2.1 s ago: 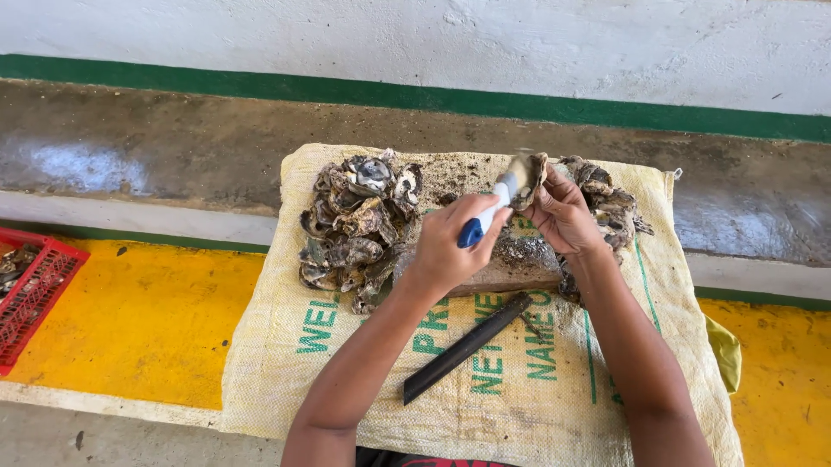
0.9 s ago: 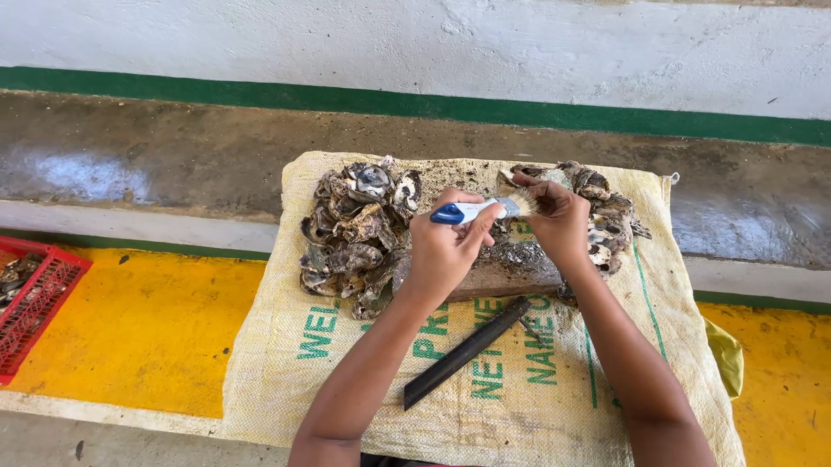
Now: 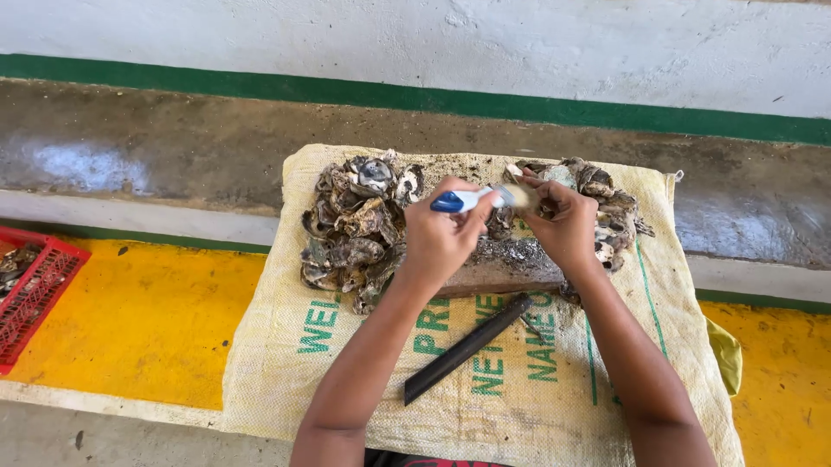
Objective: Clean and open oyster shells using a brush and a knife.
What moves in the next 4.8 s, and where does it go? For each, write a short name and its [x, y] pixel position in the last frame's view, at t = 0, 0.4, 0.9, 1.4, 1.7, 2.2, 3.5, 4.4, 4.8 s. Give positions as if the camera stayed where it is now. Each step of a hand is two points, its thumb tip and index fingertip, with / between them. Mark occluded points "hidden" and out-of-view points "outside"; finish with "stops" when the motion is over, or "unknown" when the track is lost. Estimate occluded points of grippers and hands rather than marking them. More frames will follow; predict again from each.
white paintbrush with blue handle tip: [483, 198] [445, 186] [439, 177] [443, 183] [460, 189] [485, 202] [456, 184] [452, 190] [465, 201]
oyster shell: [527, 193] [521, 191] [529, 194] [525, 179] [526, 184] [527, 188] [525, 188] [527, 213] [523, 214]
left hand: [496, 198]/[489, 199] [466, 183]/[455, 185] [435, 166]/[437, 176] [456, 179]/[447, 178] [472, 187]/[461, 182] [494, 204]/[487, 201] [475, 188]/[461, 189] [470, 193]/[460, 192] [471, 198]/[466, 198]
right hand: [521, 208]/[527, 198] [515, 210]/[535, 211] [530, 208]/[532, 190] [557, 181]/[536, 175] [562, 179]/[520, 177] [559, 197]/[526, 162] [567, 171]/[509, 174] [553, 178]/[504, 201] [550, 181]/[501, 195]

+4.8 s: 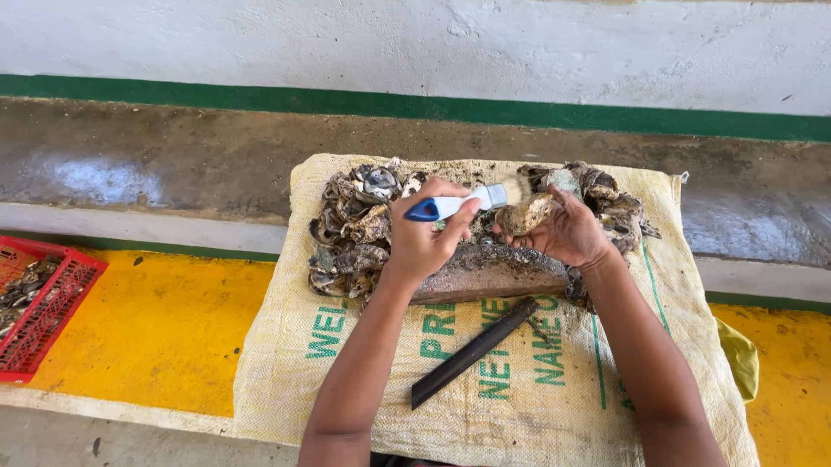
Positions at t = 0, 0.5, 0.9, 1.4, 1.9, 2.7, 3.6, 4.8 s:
white paintbrush with blue handle tip: [465, 202] [481, 207] [492, 206] [485, 203] [439, 186] [462, 196] [474, 199] [358, 161]
oyster shell: [526, 214] [525, 202] [525, 192] [533, 184] [528, 195] [524, 202] [526, 193] [503, 206]
left hand: [471, 199]/[466, 199] [491, 214]/[482, 215] [497, 210]/[489, 206] [489, 199]/[479, 200] [454, 182]/[451, 182] [463, 184]/[460, 189] [487, 196]/[480, 199] [364, 165]/[357, 162]
right hand: [552, 180]/[503, 196] [558, 181]/[509, 175] [559, 184]/[520, 166] [571, 171]/[508, 177] [565, 171]/[514, 171] [527, 218]/[512, 184] [529, 225]/[530, 164] [510, 237]/[509, 181]

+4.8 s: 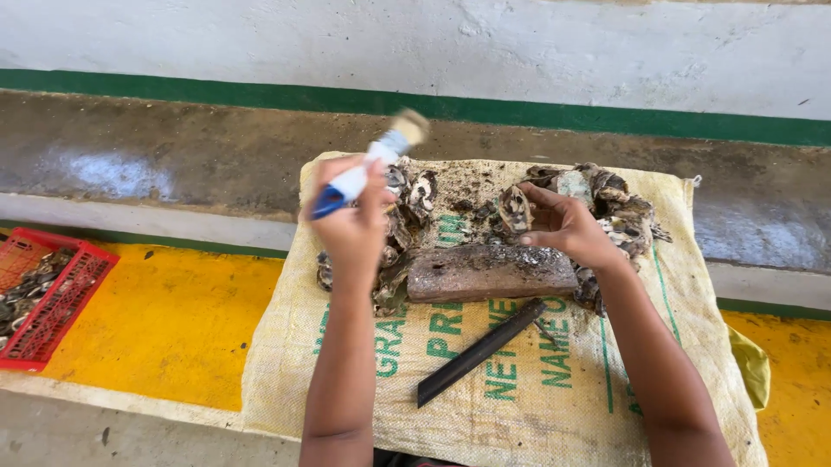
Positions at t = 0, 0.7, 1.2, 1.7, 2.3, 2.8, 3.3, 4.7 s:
white paintbrush with blue handle tip: [371, 163] [301, 191] [405, 210] [466, 241] [447, 266] [445, 273] stops
long black metal knife blade: [480, 352] [480, 352] [480, 352] [480, 352] [480, 352] [495, 347] [503, 323] [509, 255]
oyster shell: [514, 210] [411, 222] hidden hidden hidden hidden hidden hidden
oyster shell: hidden hidden hidden hidden hidden hidden [584, 234] [568, 251]
left hand: [377, 167]/[370, 164] [314, 181]/[297, 180] [417, 210]/[408, 202] [464, 250]/[466, 245] [436, 289]/[453, 278] [470, 377]/[485, 351] [465, 362]/[459, 342] [495, 319]/[480, 273]
right hand: [521, 242]/[521, 185] [419, 240]/[405, 207] [553, 198]/[551, 161] [546, 220]/[539, 195] [535, 226]/[524, 214] [572, 263]/[555, 259] [585, 231]/[580, 217] [583, 268]/[576, 233]

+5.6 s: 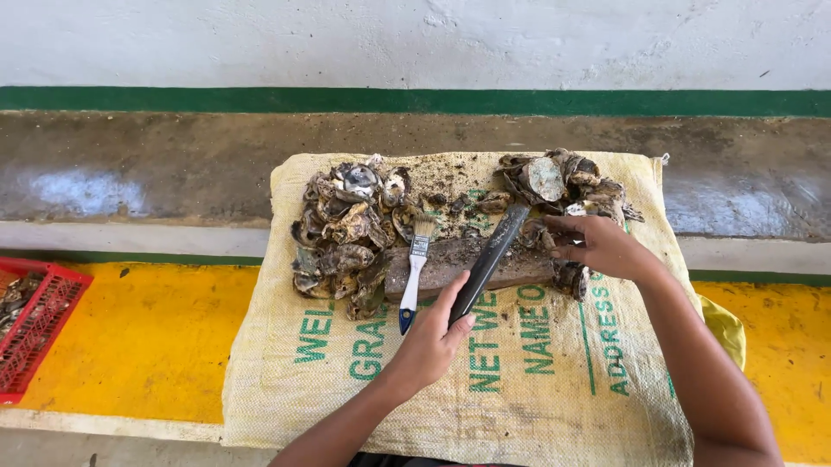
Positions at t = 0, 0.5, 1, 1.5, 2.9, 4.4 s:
white paintbrush with blue handle tip: [415, 269] [415, 269] [415, 269] [418, 256] [482, 230] [474, 223]
long black metal knife blade: [484, 267] [487, 259] [491, 364] [488, 377] stops
oyster shell: [536, 235] [537, 232] [551, 232] [540, 227] [514, 200] [514, 210]
left hand: [475, 324]/[467, 278] [470, 323]/[463, 274] [454, 349]/[439, 318] [420, 280]/[417, 264] [494, 228]/[476, 247] [485, 219]/[470, 235]
right hand: [553, 255]/[543, 214] [552, 253]/[541, 212] [552, 250]/[547, 217] [558, 227]/[544, 208] [524, 204]/[521, 197] [527, 197]/[513, 194]

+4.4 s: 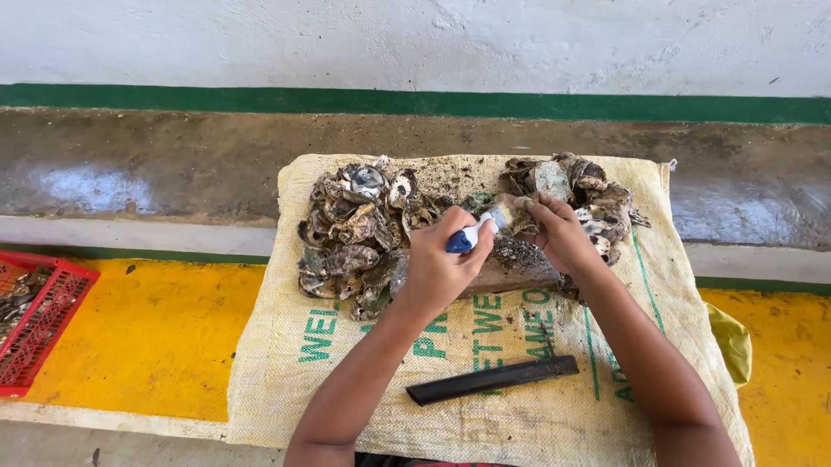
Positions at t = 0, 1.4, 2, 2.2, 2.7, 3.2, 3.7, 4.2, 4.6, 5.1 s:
white paintbrush with blue handle tip: [480, 227] [470, 215] [472, 219] [471, 214] [405, 197] [413, 204] [423, 195] [441, 209] [441, 221] [450, 214]
oyster shell: [519, 214] [523, 212] [519, 212] [513, 209] [475, 207] [486, 201] [506, 197] [510, 202] [511, 209] [501, 218]
left hand: [491, 223]/[476, 238] [484, 218]/[472, 222] [492, 228]/[476, 228] [489, 221]/[472, 222] [417, 198]/[403, 200] [425, 197]/[414, 201] [438, 195]/[430, 203] [460, 211]/[448, 216] [440, 208]/[430, 216] [470, 221]/[454, 232]
right hand: [533, 201]/[519, 198] [509, 239]/[504, 202] [510, 239]/[513, 202] [526, 208]/[523, 200] [484, 212]/[467, 190] [488, 208]/[485, 205] [519, 201]/[511, 195] [523, 203]/[512, 185] [508, 226]/[521, 199] [516, 228]/[528, 199]

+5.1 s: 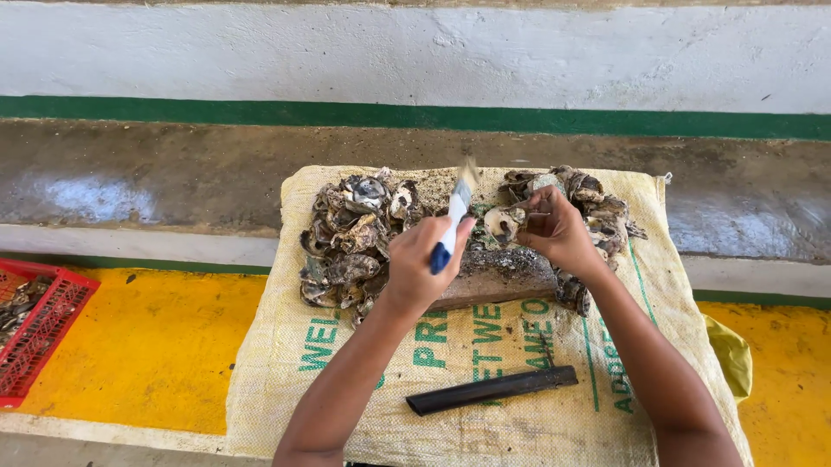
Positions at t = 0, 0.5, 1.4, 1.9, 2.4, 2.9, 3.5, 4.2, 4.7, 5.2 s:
white paintbrush with blue handle tip: [454, 218] [485, 240] [498, 246] [496, 241] [490, 269] [252, 266] [381, 249] [421, 269] stops
long black metal knife blade: [492, 389] [492, 389] [492, 389] [492, 389] [492, 389] [492, 389] [492, 389] [499, 385] [497, 375] [449, 303]
oyster shell: [504, 224] [517, 221] [522, 194] [520, 195] [514, 205] [403, 224] hidden hidden hidden hidden
left hand: [474, 226]/[458, 236] [506, 253]/[483, 256] [508, 263]/[496, 265] [507, 262]/[493, 258] [502, 266]/[492, 268] [254, 265]/[236, 271] [393, 259]/[386, 240] [454, 374]/[468, 353] [467, 403]/[453, 378] [422, 345]/[408, 320]
right hand: [518, 234]/[531, 206] [510, 240]/[523, 203] [533, 203]/[534, 195] [530, 205]/[541, 198] [536, 200]/[547, 191] [420, 225]/[408, 212] [484, 204]/[481, 179] [601, 249]/[588, 233] [574, 244]/[561, 241] [573, 271]/[561, 263]

